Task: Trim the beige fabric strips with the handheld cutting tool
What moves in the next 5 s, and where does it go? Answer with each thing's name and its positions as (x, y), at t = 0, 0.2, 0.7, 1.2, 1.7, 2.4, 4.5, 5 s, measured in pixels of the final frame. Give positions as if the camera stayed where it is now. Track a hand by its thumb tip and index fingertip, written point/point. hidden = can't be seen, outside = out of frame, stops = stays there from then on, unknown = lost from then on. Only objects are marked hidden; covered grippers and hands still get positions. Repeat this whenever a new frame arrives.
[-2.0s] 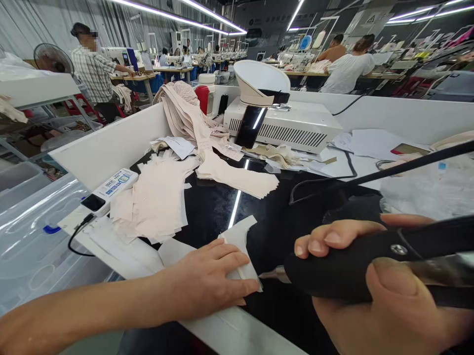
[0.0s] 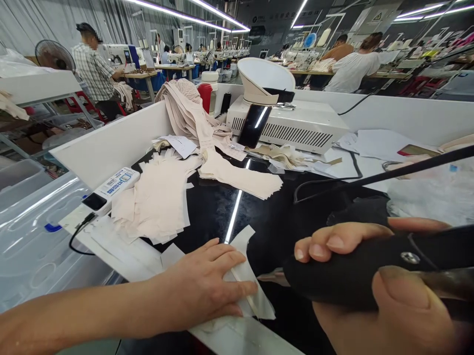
black handheld cutting tool: (422, 274) (418, 265) (416, 259) (419, 258) (424, 258) (431, 249) hidden hidden
beige fabric piece: (233, 278) (236, 281) (239, 289) (228, 301) (224, 299) (221, 297) hidden (266, 246)
left hand: (244, 314)/(253, 286) (244, 318)/(254, 290) (257, 339)/(262, 296) (244, 262)/(251, 260) (229, 268)/(235, 262) (222, 281)/(232, 267) (233, 243)/(226, 251) (254, 212)/(248, 212)
right hand: (353, 240)/(377, 221) (336, 237)/(366, 219) (331, 229)/(368, 216) (334, 233)/(356, 217) (330, 234)/(352, 220) (316, 232)/(338, 217) unknown

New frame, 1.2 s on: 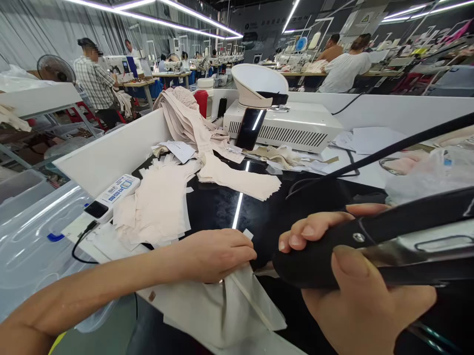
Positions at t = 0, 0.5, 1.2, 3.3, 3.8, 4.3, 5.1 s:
black handheld cutting tool: (393, 245) (395, 244) (401, 235) hidden hidden hidden hidden
beige fabric piece: (230, 301) (226, 299) (223, 297) hidden (262, 243) (234, 178) (235, 180)
left hand: (244, 262)/(252, 260) (230, 268)/(235, 263) (223, 281)/(233, 268) (233, 244)/(227, 252) (250, 211)/(245, 212) (217, 151)/(207, 155) (216, 153)/(212, 156)
right hand: (318, 225)/(340, 211) (313, 227)/(336, 214) (301, 226)/(324, 212) unknown

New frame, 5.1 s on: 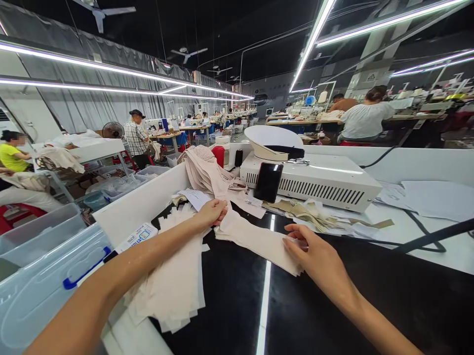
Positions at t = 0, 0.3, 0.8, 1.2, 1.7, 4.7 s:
beige fabric piece: (176, 273) (176, 273) (176, 273) (176, 273) (167, 268) (245, 348)
left hand: (233, 204)/(229, 206) (234, 213)/(229, 210) (231, 217)/(239, 212) (219, 215)/(224, 215) (188, 226)/(183, 221) (238, 342)/(224, 343)
right hand: (285, 236)/(280, 231) (286, 233)/(280, 229) (277, 241)/(268, 237) (271, 246)/(263, 244) (262, 262)/(254, 257) outside

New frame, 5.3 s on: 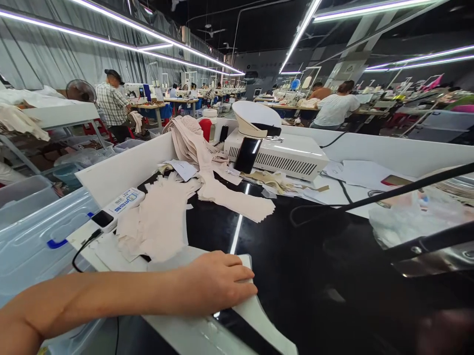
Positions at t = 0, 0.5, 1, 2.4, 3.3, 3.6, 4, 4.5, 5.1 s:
black handheld cutting tool: (443, 254) (406, 229) (373, 223) (373, 226) (368, 223) (368, 224) (376, 222) (368, 224) (362, 222)
beige fabric piece: (233, 291) (243, 307) (243, 307) (236, 304) stops
left hand: (236, 287)/(240, 295) (261, 307)/(262, 304) (271, 318)/(267, 301) (263, 308)/(262, 299) (259, 305)/(259, 290) (260, 303)/(258, 289) (261, 303)/(256, 294) (260, 305)/(259, 289) (263, 304)/(259, 291)

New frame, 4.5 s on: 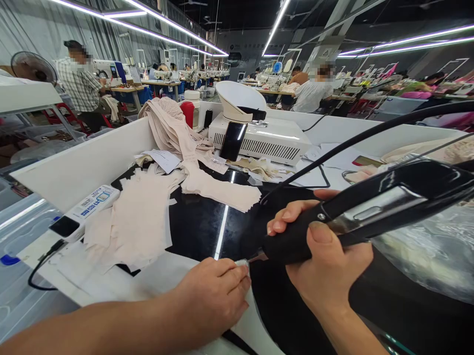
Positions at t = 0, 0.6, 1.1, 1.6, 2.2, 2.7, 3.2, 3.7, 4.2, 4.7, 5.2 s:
black handheld cutting tool: (363, 212) (356, 210) (351, 211) (391, 217) (471, 272) (449, 264) (444, 264) outside (472, 287) (435, 285) (383, 246)
beige fabric piece: (222, 296) (222, 296) (221, 296) (217, 272) (201, 252) (201, 250) (201, 251) (202, 251) (203, 245) stops
left hand: (249, 294)/(247, 278) (251, 294)/(247, 279) (249, 298)/(246, 277) (226, 262)/(229, 251) (255, 318)/(253, 295) (254, 316)/(248, 291) (260, 314)/(250, 293) (259, 311)/(252, 292) (230, 277)/(235, 283) (228, 277)/(230, 282) (231, 278)/(229, 285)
right hand: (302, 211)/(312, 196) (293, 208)/(306, 197) (286, 210)/(299, 200) (302, 223)/(323, 212) (357, 258)/(370, 228) (352, 254)/(357, 227) (349, 254)/(355, 228) (367, 273)/(370, 242) (362, 267)/(367, 240) (355, 262)/(365, 237) (306, 231)/(327, 215)

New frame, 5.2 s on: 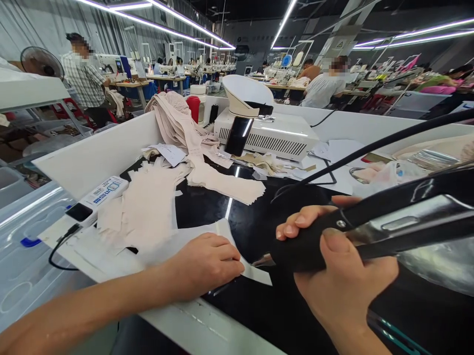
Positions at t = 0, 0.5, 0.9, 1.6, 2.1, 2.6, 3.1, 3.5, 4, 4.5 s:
black handheld cutting tool: (381, 227) (389, 229) (397, 234) (398, 240) (424, 247) (415, 221) (378, 219) (362, 215) (350, 215) (351, 223)
beige fabric piece: (209, 237) (209, 237) (208, 235) (207, 235) (207, 234) (213, 252) (219, 275) (212, 278) stops
left hand: (234, 265)/(232, 272) (235, 266)/(232, 272) (234, 266)/(232, 270) (235, 265)/(233, 270) (236, 267)/(236, 270) (211, 250)/(217, 258) (237, 261)/(243, 251) (234, 279)/(238, 256) (233, 278)/(235, 259) (233, 277)/(239, 257)
right hand: (308, 214)/(330, 202) (317, 215)/(338, 203) (321, 219)/(340, 206) (324, 233)/(336, 215) (336, 236)/(349, 219) (338, 208)/(347, 204) (314, 209)/(319, 205) (298, 209)/(312, 206) (292, 206)/(304, 202) (290, 216)/(294, 207)

